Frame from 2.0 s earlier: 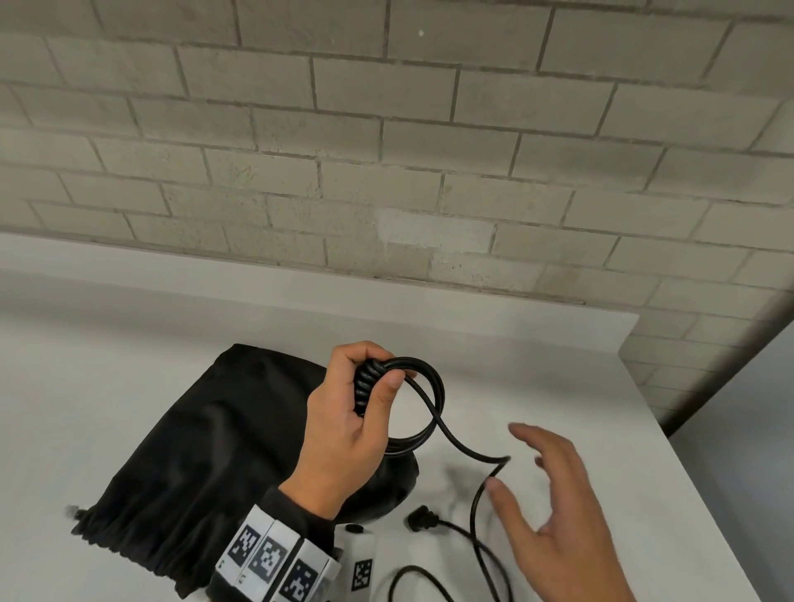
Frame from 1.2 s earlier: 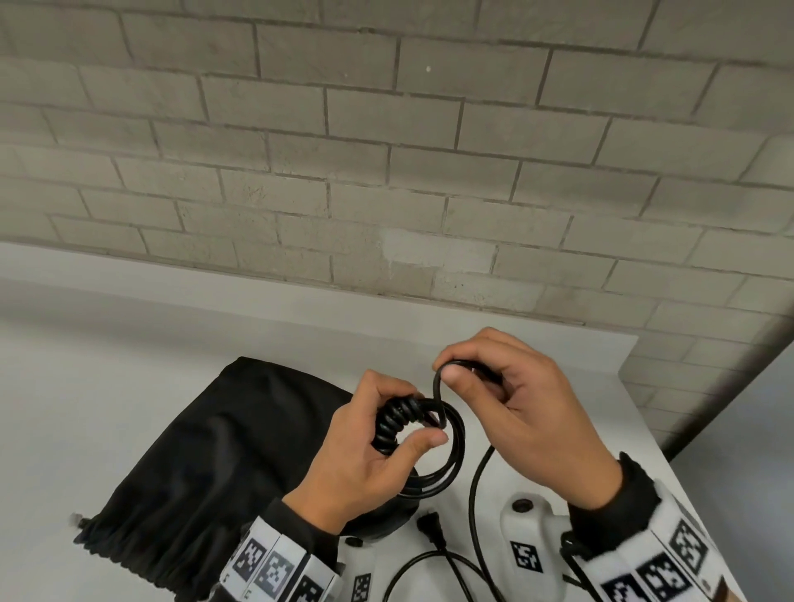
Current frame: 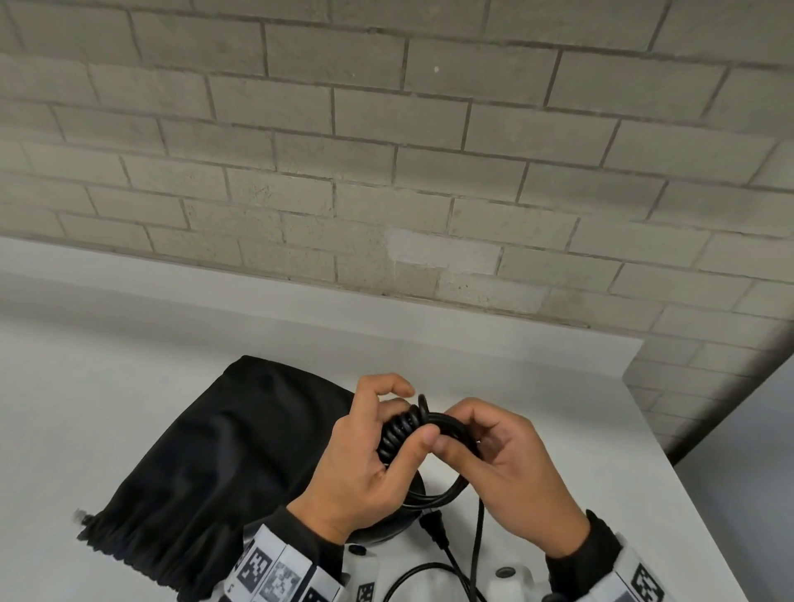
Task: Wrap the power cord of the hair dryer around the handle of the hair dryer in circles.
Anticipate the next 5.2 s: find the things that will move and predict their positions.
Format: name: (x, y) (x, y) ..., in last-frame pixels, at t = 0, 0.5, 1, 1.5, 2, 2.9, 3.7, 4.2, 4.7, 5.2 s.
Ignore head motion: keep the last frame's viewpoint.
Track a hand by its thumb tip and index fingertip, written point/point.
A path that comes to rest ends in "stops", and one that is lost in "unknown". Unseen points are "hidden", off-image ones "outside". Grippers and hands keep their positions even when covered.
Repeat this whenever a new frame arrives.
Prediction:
black hair dryer with power cord: (416, 496) (413, 495) (421, 496) (413, 480) (425, 479) (424, 470) (413, 464) (415, 467) (412, 466) (406, 458)
left hand: (433, 427)/(415, 396) (428, 410)/(430, 391) (439, 415)/(438, 405) (448, 414)/(438, 391) (439, 403)/(431, 379) (431, 398)/(421, 371) (426, 391)/(420, 368) (429, 394)/(422, 369) (422, 394)/(414, 370) (405, 386)/(399, 363)
right hand: (432, 439)/(434, 440) (426, 463)/(444, 461) (429, 458)/(449, 459) (431, 443)/(452, 444) (432, 433)/(455, 417) (455, 423)/(451, 432) (435, 445)/(435, 432) (425, 465)/(438, 444) (473, 417)/(457, 446) (450, 516)/(480, 499)

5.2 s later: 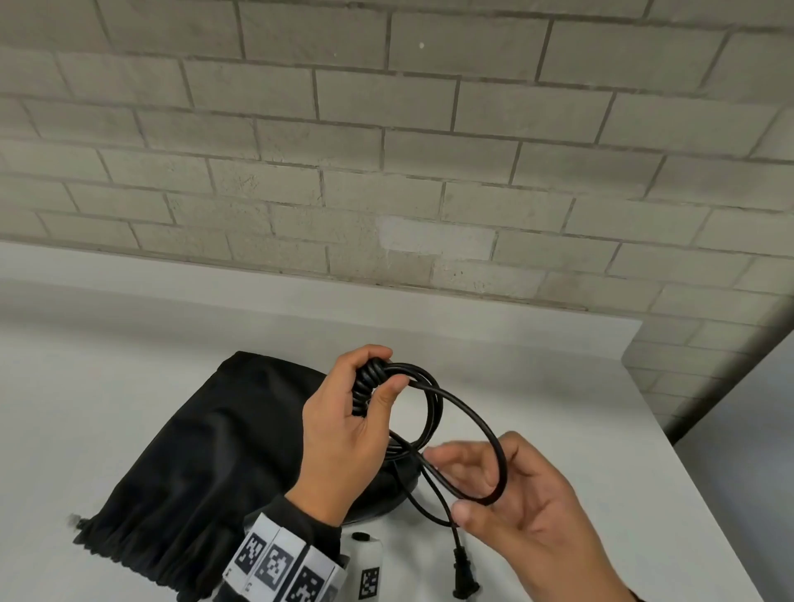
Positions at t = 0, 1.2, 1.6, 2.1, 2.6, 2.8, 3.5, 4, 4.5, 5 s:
black hair dryer with power cord: (399, 453) (379, 442) (389, 445) (381, 432) (395, 441) (395, 446) (383, 434) (384, 432) (386, 438) (412, 478)
left hand: (397, 379)/(390, 355) (373, 359)/(364, 342) (388, 368)/(378, 348) (376, 360)/(366, 343) (401, 373)/(392, 350) (392, 371)/(383, 348) (379, 362)/(370, 342) (391, 371)/(387, 344) (421, 396)/(405, 356) (431, 406)/(424, 384)
right hand: (446, 511)/(476, 492) (571, 506)/(569, 482) (374, 476)/(366, 493) (466, 521)/(452, 537) unknown

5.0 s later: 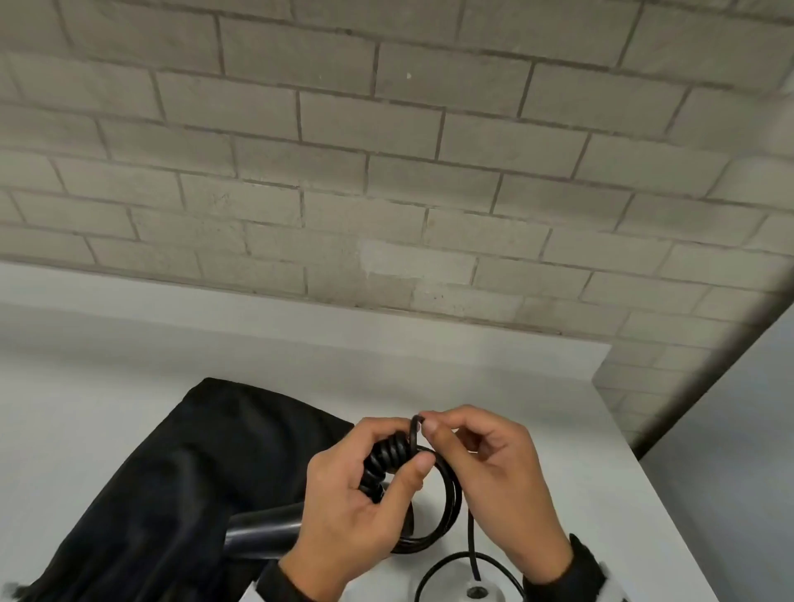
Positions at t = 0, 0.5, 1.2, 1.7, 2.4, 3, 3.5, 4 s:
black hair dryer with power cord: (409, 536) (432, 522) (397, 490) (396, 488) (388, 479) (384, 480) (375, 475) (400, 493)
left hand: (429, 456)/(420, 431) (434, 439)/(431, 411) (393, 407)/(384, 384) (399, 405)/(377, 385) (379, 393)/(363, 378) (374, 394)/(362, 371) (372, 392)/(367, 372) (397, 405)/(390, 384)
right hand: (429, 422)/(420, 430) (437, 470)/(435, 482) (399, 468)/(393, 441) (410, 433)/(426, 473) (443, 500)/(442, 503) (528, 562)/(476, 505) outside/(527, 566) (435, 531)/(443, 520)

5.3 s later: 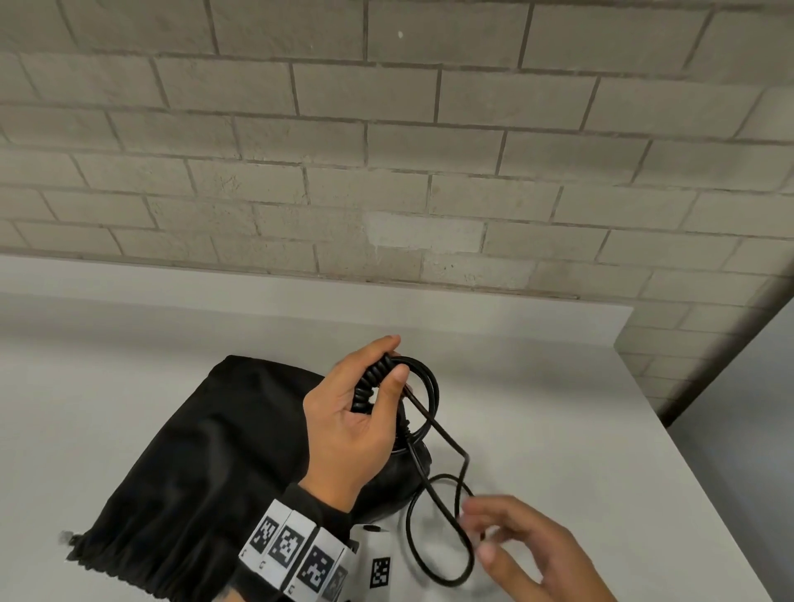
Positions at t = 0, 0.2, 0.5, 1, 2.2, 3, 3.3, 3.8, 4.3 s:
black hair dryer with power cord: (402, 449) (399, 450) (391, 449) (393, 452) (402, 471) (400, 462) (396, 452) stops
left hand: (399, 371)/(393, 341) (401, 372)/(396, 345) (384, 369)/(377, 340) (390, 375)/(381, 344) (420, 394)/(406, 367) (393, 379)/(394, 364) (395, 371)/(400, 339) (411, 378)/(397, 348) (402, 370)/(388, 338)
right hand: (479, 567)/(460, 508) (402, 493)/(391, 478) (442, 529)/(421, 534) (447, 552)/(445, 556) (424, 332)/(420, 332) (407, 413)/(400, 410) (411, 399)/(400, 399) (409, 391)/(397, 390) (405, 399)/(415, 395)

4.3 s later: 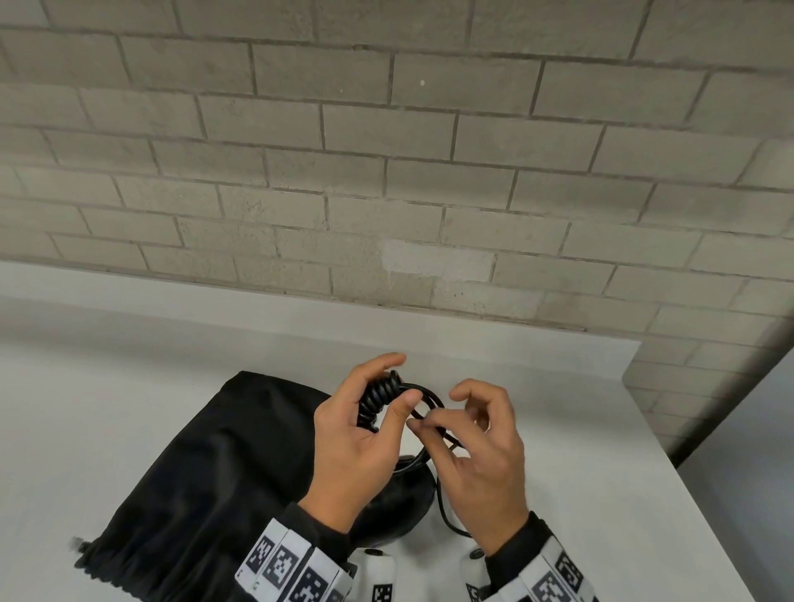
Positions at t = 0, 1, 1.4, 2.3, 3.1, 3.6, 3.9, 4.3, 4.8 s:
black hair dryer with power cord: (407, 467) (405, 465) (405, 471) (400, 461) (390, 451) stops
left hand: (415, 392)/(403, 361) (405, 395)/(396, 371) (401, 393)/(399, 372) (394, 382)/(392, 364) (381, 373)/(378, 352) (385, 378)/(382, 360) (389, 380)/(386, 361) (391, 381)/(388, 365) (385, 378)/(381, 358)
right hand: (416, 421)/(426, 418) (409, 452)/(418, 438) (433, 430)/(419, 449) (495, 516)/(454, 503) outside (573, 548)/(581, 567) (547, 522)/(569, 474) (385, 484)/(393, 463) (579, 511)/(555, 485)

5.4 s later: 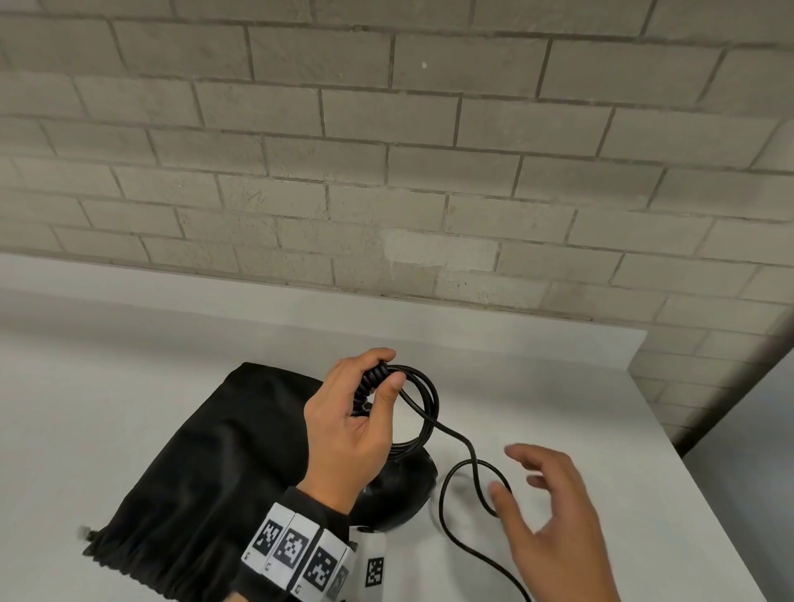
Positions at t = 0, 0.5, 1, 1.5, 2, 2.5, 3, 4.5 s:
black hair dryer with power cord: (402, 452) (403, 457) (411, 467) (412, 475) (413, 467) (413, 465) (409, 455) (401, 444)
left hand: (395, 375)/(393, 357) (414, 386)/(397, 356) (423, 395)/(410, 374) (422, 402)/(386, 352) (410, 391)/(408, 379) (429, 403)/(419, 373) (417, 392)/(411, 371) (402, 370)/(398, 349)
right hand: (486, 491)/(497, 456) (460, 407)/(460, 407) (428, 336)/(435, 343) (426, 369)/(412, 364) (415, 429)/(418, 428) (420, 423)/(421, 427) (415, 406)/(410, 402) (444, 407)/(435, 393)

